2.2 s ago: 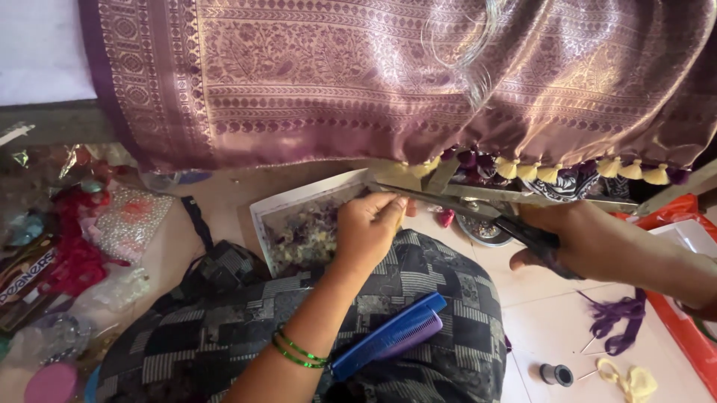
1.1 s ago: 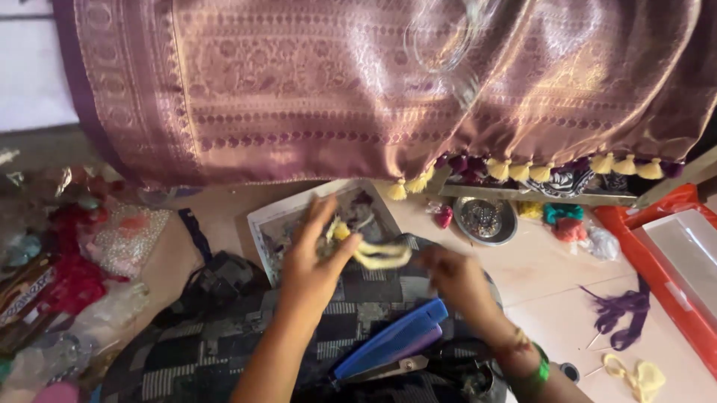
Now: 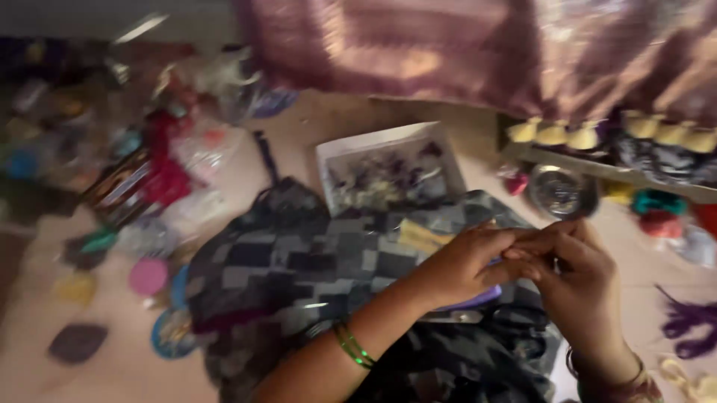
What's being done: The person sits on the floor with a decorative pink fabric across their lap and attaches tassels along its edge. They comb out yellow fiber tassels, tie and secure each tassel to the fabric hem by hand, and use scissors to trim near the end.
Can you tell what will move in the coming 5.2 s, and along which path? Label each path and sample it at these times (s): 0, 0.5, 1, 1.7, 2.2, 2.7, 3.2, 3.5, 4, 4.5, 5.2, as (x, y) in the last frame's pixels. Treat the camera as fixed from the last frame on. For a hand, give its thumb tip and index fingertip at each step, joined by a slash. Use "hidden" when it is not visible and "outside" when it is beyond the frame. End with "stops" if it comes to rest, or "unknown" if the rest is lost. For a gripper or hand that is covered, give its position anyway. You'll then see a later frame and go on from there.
yellow thread skein with needle: (426, 237) (240, 261) (271, 267) stops
purple thread skein with needle: (233, 319) (233, 319) (211, 320) (388, 301) (418, 292) (530, 233) (521, 232) (517, 231) (502, 230) (497, 230) (483, 241)
pink brocade saree with tassels: (482, 50) (482, 50) (482, 50) (482, 50) (482, 50) (482, 50) (496, 63) (494, 65) (488, 60) stops
left hand: (530, 280)/(523, 246) (208, 274)/(210, 279) (278, 322)/(283, 312) (365, 301)/(369, 302) (393, 320)/(387, 307) (429, 197)/(422, 164) (498, 178)/(498, 166) (504, 187)/(511, 178) (498, 187)/(507, 183) (491, 189)/(501, 185) (490, 170)/(499, 209)
right hand: (513, 259)/(519, 246) (321, 243)/(325, 241) (447, 182)/(449, 176) (400, 306)/(389, 283) (446, 257)/(441, 252) (506, 213)/(511, 205) (503, 217)/(500, 219) (507, 217)/(498, 216) (495, 215)/(487, 210) (492, 212)/(483, 208) (482, 228)/(473, 218)

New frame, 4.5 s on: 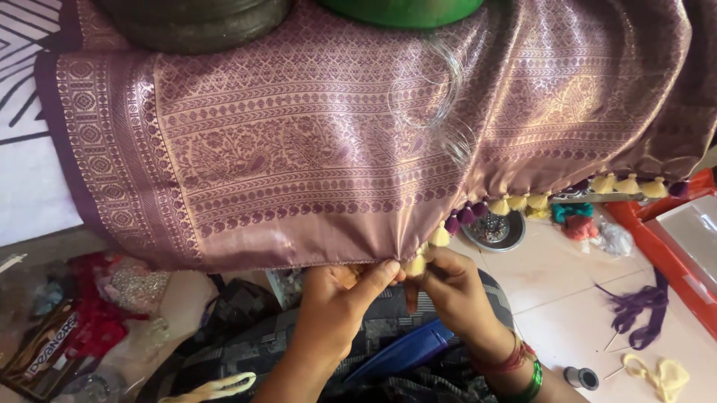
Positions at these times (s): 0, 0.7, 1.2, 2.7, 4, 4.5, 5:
blue comb: (403, 351) (403, 351) (403, 351) (403, 351) (403, 351) (403, 351) (391, 360)
purple thread skein with needle: (411, 296) (402, 311) (400, 304) (393, 263) (372, 263) (384, 270) (383, 284)
left hand: (389, 267)/(398, 259) (383, 251)/(403, 281) (375, 251)/(377, 287) (387, 244)/(408, 251) (372, 258)/(386, 257) (366, 257)/(368, 241) (380, 243)/(385, 233)
right hand: (410, 269)/(402, 267) (405, 289)/(395, 281) (404, 286)/(397, 283) (439, 202)/(441, 202) (460, 317)/(415, 282) (391, 256)/(381, 262) (405, 367)/(404, 359)

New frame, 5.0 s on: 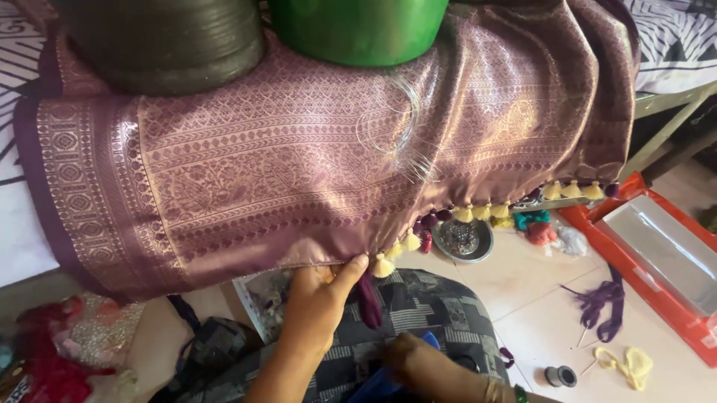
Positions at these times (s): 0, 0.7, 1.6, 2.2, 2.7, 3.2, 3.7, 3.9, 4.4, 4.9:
blue comb: (383, 378) (437, 265) (412, 356) (381, 368) stops
purple thread skein with needle: (369, 300) (361, 307) (357, 281) (372, 282) (370, 301) (369, 301) (369, 272) stops
single silver thread strand: hidden hidden hidden hidden hidden hidden (422, 168) (406, 205) (368, 286) (380, 288)
left hand: (363, 260)/(366, 251) (360, 258)/(358, 273) (356, 262)/(362, 261) (369, 286)/(368, 282) (366, 274)/(368, 270) (373, 269)/(381, 279) (371, 265)/(373, 263) (374, 268)/(373, 264) (358, 265)/(363, 263) (377, 274)/(386, 275)
right hand: (398, 384)/(396, 377) (433, 294)/(414, 270) (422, 376)/(396, 361) (377, 260)/(383, 275) (375, 254)/(365, 257) (378, 280)/(369, 292) (448, 154)/(446, 144) (453, 221)/(450, 220) (496, 312)/(492, 313) (410, 316)/(395, 292)

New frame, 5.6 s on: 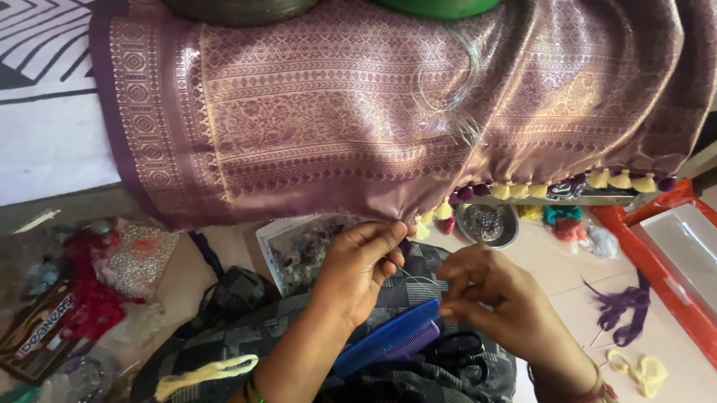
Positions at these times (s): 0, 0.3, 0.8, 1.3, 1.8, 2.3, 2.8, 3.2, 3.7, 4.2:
pink brocade saree with tassels: (392, 112) (383, 108) (395, 114) (393, 108) (401, 114) (400, 114) (407, 121) (402, 113) stops
single silver thread strand: (414, 276) (410, 271) (411, 237) (405, 234) (400, 231) (394, 229) (397, 234) (400, 238) (402, 240) (403, 243)
left hand: (396, 229)/(406, 232) (387, 227)/(394, 230) (403, 246)/(402, 253) (381, 238)/(387, 243) (378, 231)/(371, 227) (384, 237)/(383, 229) (384, 237)/(378, 233) (388, 240)/(389, 229) (382, 236)/(381, 227) (391, 240)/(389, 231)
right hand: (445, 305)/(448, 276) (446, 305)/(444, 276) (436, 251)/(433, 242) (376, 232)/(361, 223) (382, 216)/(371, 202) (426, 258)/(407, 250) (395, 221)/(391, 212) (441, 249)/(422, 247) (390, 225)/(377, 214) (441, 260)/(419, 254)

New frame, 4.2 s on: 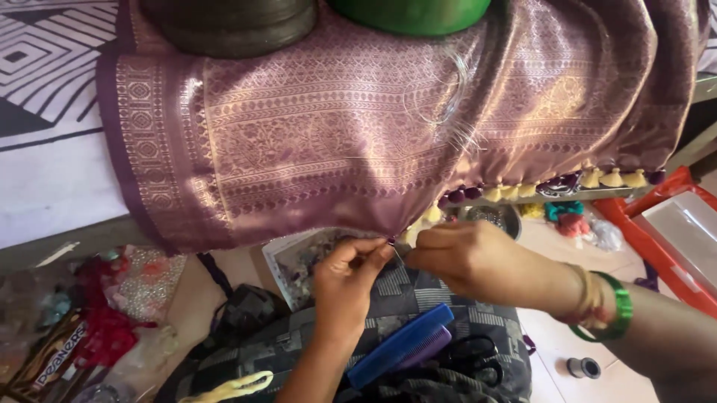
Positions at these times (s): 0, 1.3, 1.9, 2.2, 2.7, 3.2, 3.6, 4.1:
purple thread skein with needle: (391, 243) (395, 253) (392, 246) (385, 246) (392, 252) (400, 259) (392, 250) (392, 267)
pink brocade saree with tassels: (392, 125) (388, 125) (370, 124) (360, 130) (365, 129) (361, 131) (360, 130) (368, 128)
single silver thread strand: (398, 253) (388, 235) (388, 242) (387, 241) (365, 243) (383, 246) (384, 241) (390, 241)
left hand: (386, 250)/(383, 241) (385, 246)/(378, 242) (394, 255)/(390, 250) (391, 257)/(391, 246) (377, 257)/(376, 258) (386, 260)/(386, 259) (400, 263)/(394, 253) (369, 255)/(378, 227)
right hand: (436, 267)/(413, 263) (401, 239)/(398, 237) (397, 240)/(412, 239) (419, 251)/(403, 240) (397, 264)/(383, 245) (409, 247)/(399, 239) (404, 244)/(404, 237) (402, 255)/(402, 245)

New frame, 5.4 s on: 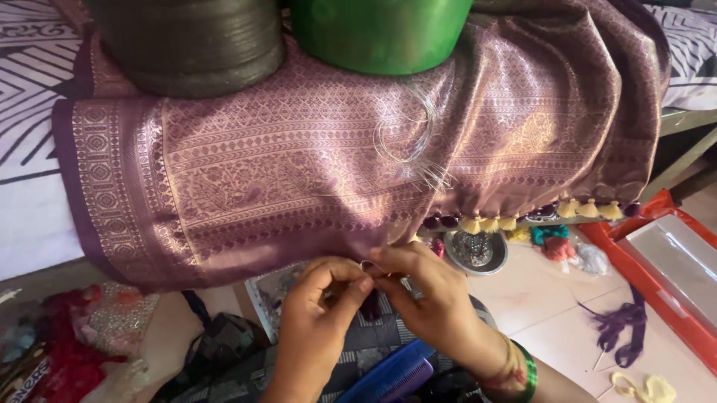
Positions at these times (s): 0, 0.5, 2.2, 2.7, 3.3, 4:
black-handled scissors: (448, 387) (448, 387) hidden (477, 322) (477, 315) (498, 276)
purple thread skein with needle: (371, 303) (386, 290) (362, 266) (367, 267) (368, 264) (364, 270)
pink brocade saree with tassels: (358, 159) (356, 160) (352, 146) (360, 148) (359, 151) (356, 139)
single silver thread strand: (369, 266) (377, 285) (364, 263) (361, 272) (364, 270) hidden
left hand: (367, 281)/(364, 281) (375, 287)/(373, 288) (363, 280)/(356, 269) (351, 282)/(348, 289) (352, 281)/(349, 285) (365, 255)/(373, 253)
right hand: (383, 282)/(380, 249) (401, 280)/(388, 269) unknown

